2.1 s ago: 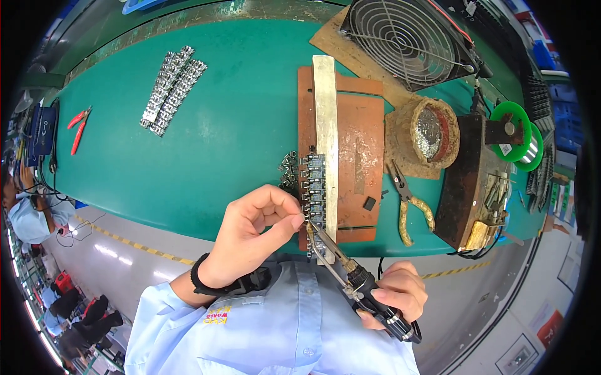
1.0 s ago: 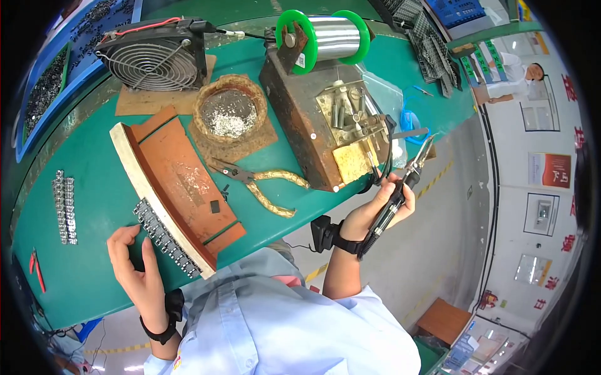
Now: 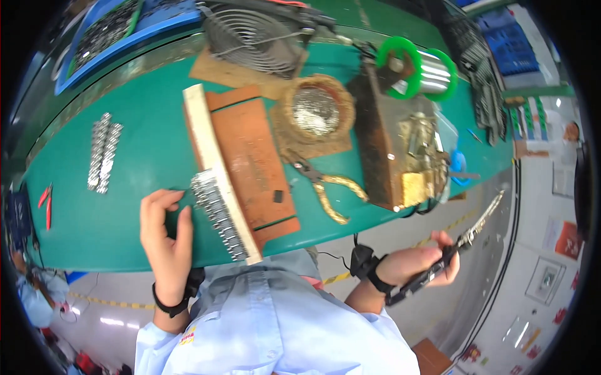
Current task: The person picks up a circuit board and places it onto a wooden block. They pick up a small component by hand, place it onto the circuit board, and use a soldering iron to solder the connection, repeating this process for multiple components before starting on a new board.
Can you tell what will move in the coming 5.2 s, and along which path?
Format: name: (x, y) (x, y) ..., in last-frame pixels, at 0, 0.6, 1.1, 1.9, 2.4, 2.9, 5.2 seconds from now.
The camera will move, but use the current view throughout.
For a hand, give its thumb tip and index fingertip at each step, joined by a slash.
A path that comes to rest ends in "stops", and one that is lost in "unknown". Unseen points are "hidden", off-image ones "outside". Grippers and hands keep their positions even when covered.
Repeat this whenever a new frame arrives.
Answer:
black soldering iron with solder feed tube: (449, 253) (346, 217) (320, 216) (314, 217) (315, 216) (315, 217) (304, 278)
small black component: hidden hidden (200, 218) (218, 237) (225, 235) stops
left hand: (187, 212)/(182, 198) (198, 216)/(193, 208) (195, 232)/(193, 223) (216, 241)/(213, 235) (222, 241)/(215, 236) stops
right hand: (433, 246)/(449, 246) (330, 245)/(359, 213) (303, 253)/(333, 218) (303, 256)/(328, 220) (304, 256)/(329, 221) (305, 259)/(329, 223) (310, 309)/(314, 284)

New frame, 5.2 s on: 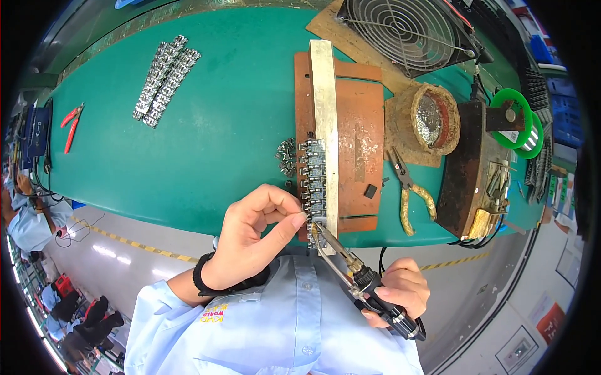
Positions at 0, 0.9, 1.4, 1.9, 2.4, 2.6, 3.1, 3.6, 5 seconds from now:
black soldering iron with solder feed tube: (366, 279) (371, 278) (395, 229) (392, 227) (393, 227) (392, 227) (388, 228) (392, 231) (362, 282)
small black component: hidden hidden (289, 184) (290, 182) (286, 208) (300, 227) (305, 230) (306, 226) (304, 224)
left hand: (298, 221)/(297, 213) (298, 221)/(295, 216) (278, 205)/(273, 196) (275, 192)/(280, 182) (274, 214)/(272, 206) (290, 232)/(289, 224) (295, 232)/(292, 222) stops
right hand: (358, 311)/(379, 289) (358, 305)/(384, 286) (382, 278)/(409, 235) (382, 275)/(406, 231) (386, 269)/(407, 227) (385, 269)/(406, 228) (379, 273)/(402, 231) (381, 273)/(405, 239) (354, 308)/(372, 291)

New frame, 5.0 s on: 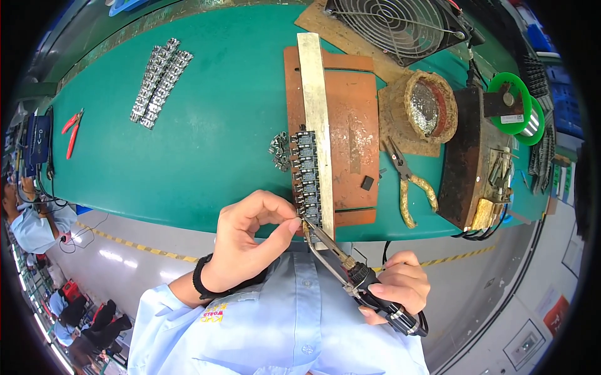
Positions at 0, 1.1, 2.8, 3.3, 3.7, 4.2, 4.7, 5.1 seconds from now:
black soldering iron with solder feed tube: (362, 277) (364, 280) (396, 217) (394, 215) (400, 212) (396, 217) stops
small black component: hidden hidden (252, 187) (250, 187) (252, 181) (268, 205) (287, 227) (290, 227)
left hand: (293, 226)/(290, 219) (294, 226)/(290, 218) (266, 201)/(258, 180) (248, 193)/(244, 184) (248, 194)/(242, 190) (258, 210)/(253, 203) (278, 230)/(280, 225) (282, 233)/(287, 223)
right hand: (355, 304)/(373, 286) (357, 312)/(378, 288) (388, 255)/(409, 219) (386, 255)/(407, 217) (394, 253)/(421, 213) (389, 252)/(412, 217) stops

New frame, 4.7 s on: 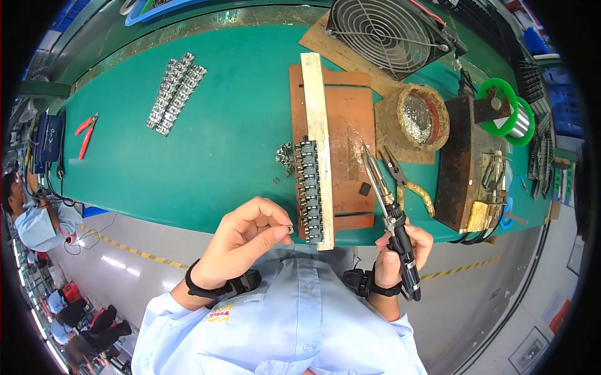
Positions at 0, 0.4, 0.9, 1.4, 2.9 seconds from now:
black soldering iron with solder feed tube: (395, 219) (395, 220) (394, 219) (394, 219) (370, 282)
small black component: (290, 229) (293, 229) (295, 232) (297, 230) (306, 232)
left hand: (282, 232)/(284, 227) (286, 234)/(290, 225) (285, 237)/(291, 230) (288, 236)/(291, 227) (298, 238)/(295, 230)
right hand: (387, 254)/(410, 220) (387, 256)/(410, 221) (386, 255)/(409, 221) (387, 255)/(409, 221) (359, 312)/(384, 291)

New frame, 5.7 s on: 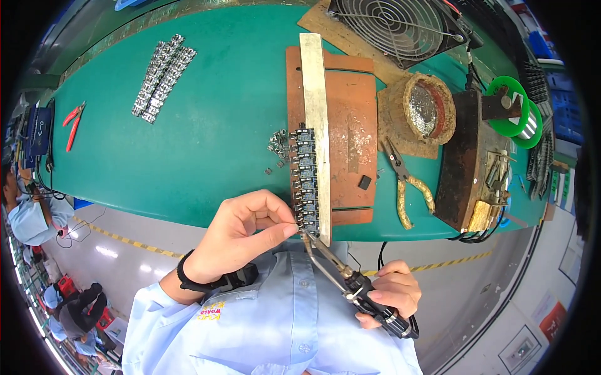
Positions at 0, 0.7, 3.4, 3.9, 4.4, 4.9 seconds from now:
black soldering iron with solder feed tube: (359, 286) (429, 203) (359, 264) (356, 263) (430, 206) (405, 203)
left hand: (291, 231)/(289, 225) (279, 222)/(280, 218) unknown
right hand: (353, 309)/(372, 294) (408, 233)/(439, 203) (352, 293)/(373, 274) (349, 291)/(370, 273) (403, 235)/(439, 217) (377, 244)/(418, 216)

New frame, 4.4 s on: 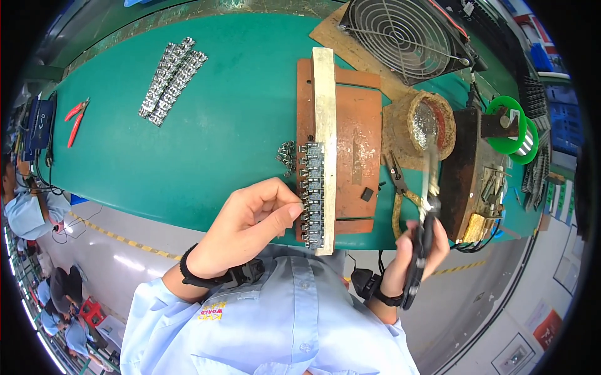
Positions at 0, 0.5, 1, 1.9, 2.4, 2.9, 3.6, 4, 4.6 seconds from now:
black soldering iron with solder feed tube: (427, 217) (404, 215) (402, 216) (397, 211) (396, 214) (395, 213) (394, 211) (396, 212) (380, 275)
small black component: (275, 181) (275, 181) (275, 181) (284, 229) (296, 242) (305, 244) stops
left hand: (297, 210)/(296, 216) (296, 210)/(297, 215) (263, 183)/(261, 176) (272, 234)/(275, 228) (291, 246)/(287, 239) (298, 247)/(293, 242) (295, 246)/(292, 237) stops
right hand: (401, 244)/(436, 228) (376, 253)/(416, 227) (373, 255)/(414, 228) (372, 240)/(408, 218) (372, 237)/(407, 217) (367, 235)/(402, 220) (368, 238)/(402, 221) (369, 239)/(404, 221) (359, 305)/(394, 286)

